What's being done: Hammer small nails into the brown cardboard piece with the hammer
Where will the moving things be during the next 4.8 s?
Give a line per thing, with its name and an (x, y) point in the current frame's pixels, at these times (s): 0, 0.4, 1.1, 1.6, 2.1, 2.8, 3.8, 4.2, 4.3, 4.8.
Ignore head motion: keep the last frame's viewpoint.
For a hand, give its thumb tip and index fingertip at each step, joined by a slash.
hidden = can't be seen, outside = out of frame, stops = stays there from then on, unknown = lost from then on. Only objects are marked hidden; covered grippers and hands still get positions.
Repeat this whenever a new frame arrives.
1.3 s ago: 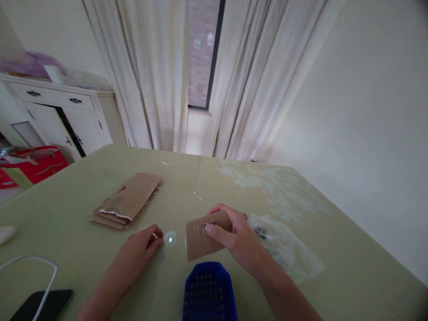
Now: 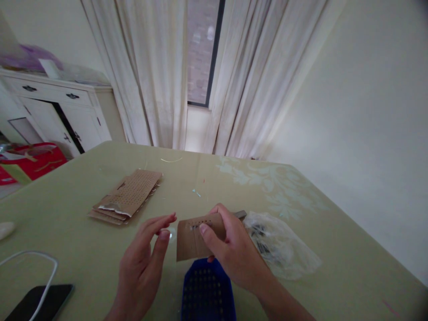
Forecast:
small perforated brown cardboard piece: (199, 238) (191, 252) (204, 237) (187, 276) (182, 288) (190, 261) (191, 249) (176, 281) (175, 283) (185, 259)
left hand: (170, 234)/(177, 222) (168, 259)/(187, 256) (152, 236)/(153, 242) (181, 256)/(188, 253) (172, 275)/(187, 266) (174, 257)/(189, 258) (160, 228)/(160, 231) unknown
right hand: (199, 228)/(206, 232) (188, 250)/(193, 253) (207, 222)/(210, 229) (194, 245)/(194, 249) (189, 264)/(184, 245) (193, 257)/(185, 244) (202, 234)/(193, 217) (191, 248)/(178, 241) (190, 251)/(177, 243) (199, 236)/(189, 227)

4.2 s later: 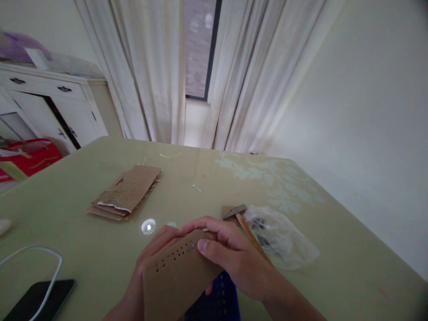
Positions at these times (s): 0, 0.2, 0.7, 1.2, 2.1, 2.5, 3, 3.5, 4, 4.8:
small perforated brown cardboard piece: (179, 276) (179, 277) (188, 253) (188, 257) (221, 251) (219, 272) (217, 271) (212, 276) stops
right hand: (194, 243)/(180, 236) (193, 246)/(179, 238) (201, 231)/(191, 221) (193, 261)/(178, 243) (230, 233)/(228, 224) (228, 248)/(234, 243) (225, 252)/(230, 247) (221, 255)/(226, 252) (219, 260)/(216, 246) (248, 229)/(246, 223)

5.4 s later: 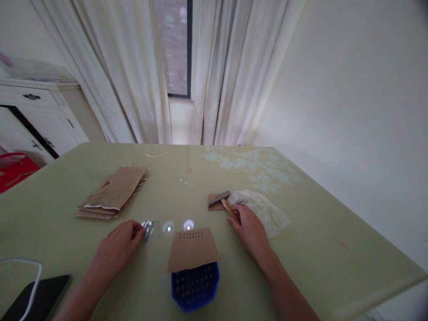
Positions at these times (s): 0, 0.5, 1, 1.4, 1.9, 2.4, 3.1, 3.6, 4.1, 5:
wooden-handled hammer: (235, 218) (233, 217) (231, 215) (230, 214) (229, 214) (230, 214) (209, 216) (173, 239) (177, 234) (174, 245)
small steel nail: hidden (157, 217) (182, 235) (182, 234) (181, 233) (183, 232) (184, 233) (182, 235) (183, 236) (182, 239)
left hand: (142, 227)/(141, 234) (158, 219)/(158, 219) (178, 231)/(182, 236) (178, 230)/(182, 236) (177, 231)/(182, 237) (179, 232)/(183, 238) (180, 234)/(185, 239) (180, 234)/(184, 241) (181, 235)/(185, 241) (180, 238)/(186, 247)
right hand: (231, 218)/(230, 213) (231, 218)/(230, 213) (231, 217)/(230, 212) (230, 216)/(230, 212) (230, 217)/(230, 211) (231, 216)/(230, 212) (229, 218)/(228, 226) (216, 238)/(212, 237) (217, 232)/(213, 232) (213, 242)/(211, 244)

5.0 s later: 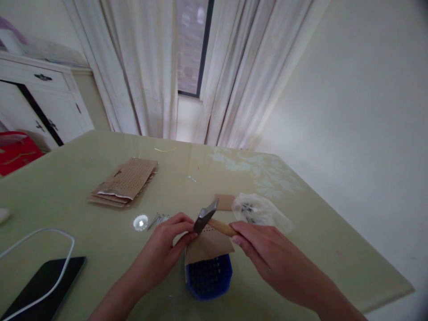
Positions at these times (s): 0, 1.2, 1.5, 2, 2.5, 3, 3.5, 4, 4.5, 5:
wooden-handled hammer: (229, 231) (224, 235) (224, 235) (230, 202) (229, 203) (232, 202) (233, 207) (233, 209) (236, 212) (236, 215)
small steel nail: hidden hidden hidden hidden hidden (185, 213) (198, 225) stops
left hand: (196, 231)/(200, 240) (202, 246)/(205, 228) (201, 246)/(203, 227) (162, 212)/(161, 214) (155, 220)/(153, 225) (182, 215)/(184, 214) (195, 225)/(198, 229) (197, 225)/(200, 230) stops
right hand: (234, 237)/(228, 239) (232, 241)/(227, 247) (231, 240)/(227, 248) (236, 208)/(228, 210) (236, 206)/(231, 212) (241, 206)/(235, 212) (241, 211)/(235, 215) (242, 212)/(237, 219) (246, 217)/(236, 220) (245, 219)/(235, 220)

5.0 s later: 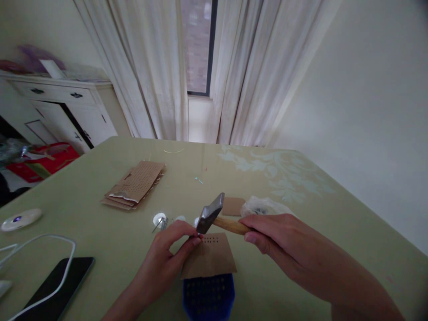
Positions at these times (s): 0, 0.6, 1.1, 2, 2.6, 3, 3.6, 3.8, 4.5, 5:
wooden-handled hammer: (236, 227) (231, 229) (232, 227) (229, 230) (225, 237) (223, 236) (222, 240) (229, 230) (232, 221) (235, 220)
small steel nail: (200, 236) (198, 240) (199, 240) (200, 241) hidden hidden hidden (198, 245) stops
left hand: (198, 235)/(201, 240) (198, 237)/(201, 243) (197, 237)/(201, 244) (199, 240)/(203, 248) (195, 245)/(201, 249) (195, 253)/(199, 232) (198, 255)/(202, 240) (192, 242)/(196, 226) (153, 223)/(154, 229) (160, 212)/(165, 210)
right hand: (246, 235)/(236, 233) (241, 236)/(233, 237) (239, 237)/(230, 236) (238, 238)/(229, 237) (234, 239)/(232, 248) (234, 241)/(231, 248) (231, 245)/(228, 250) (236, 236)/(230, 239) (242, 227)/(238, 232) (243, 225)/(239, 230)

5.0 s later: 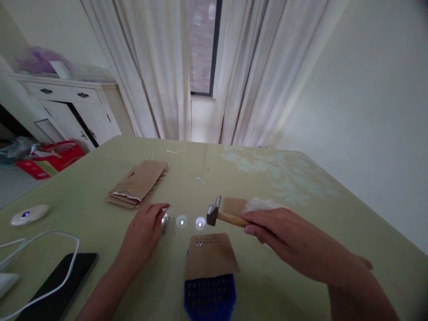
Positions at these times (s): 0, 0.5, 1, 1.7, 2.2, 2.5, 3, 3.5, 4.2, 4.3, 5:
wooden-handled hammer: (237, 220) (239, 218) (238, 218) (238, 220) (238, 222) (238, 221) (238, 222) (239, 228) (235, 218) (237, 218) (246, 239)
small steel nail: (167, 209) (203, 226) (202, 231) (203, 235) (203, 236) (203, 235) (204, 237) (205, 239) (204, 238) (204, 236) (193, 227)
left hand: (162, 211)/(167, 209) (204, 226)/(207, 232) (201, 231)/(205, 240) (204, 236)/(206, 243) (204, 235)/(207, 245) (204, 237)/(207, 245) (204, 238)/(207, 247) (204, 239)/(208, 247) (204, 238)/(207, 247) (205, 238)/(207, 247) (191, 218)/(194, 227)
right hand: (246, 225)/(241, 230) (249, 225)/(244, 229) (249, 226)/(244, 229) (248, 226)/(246, 233) (247, 226)/(245, 233) (247, 227)/(245, 233) (247, 227)/(246, 234) (252, 237)/(243, 238) (239, 225)/(237, 227) (232, 225)/(243, 234) (229, 244)/(240, 245)

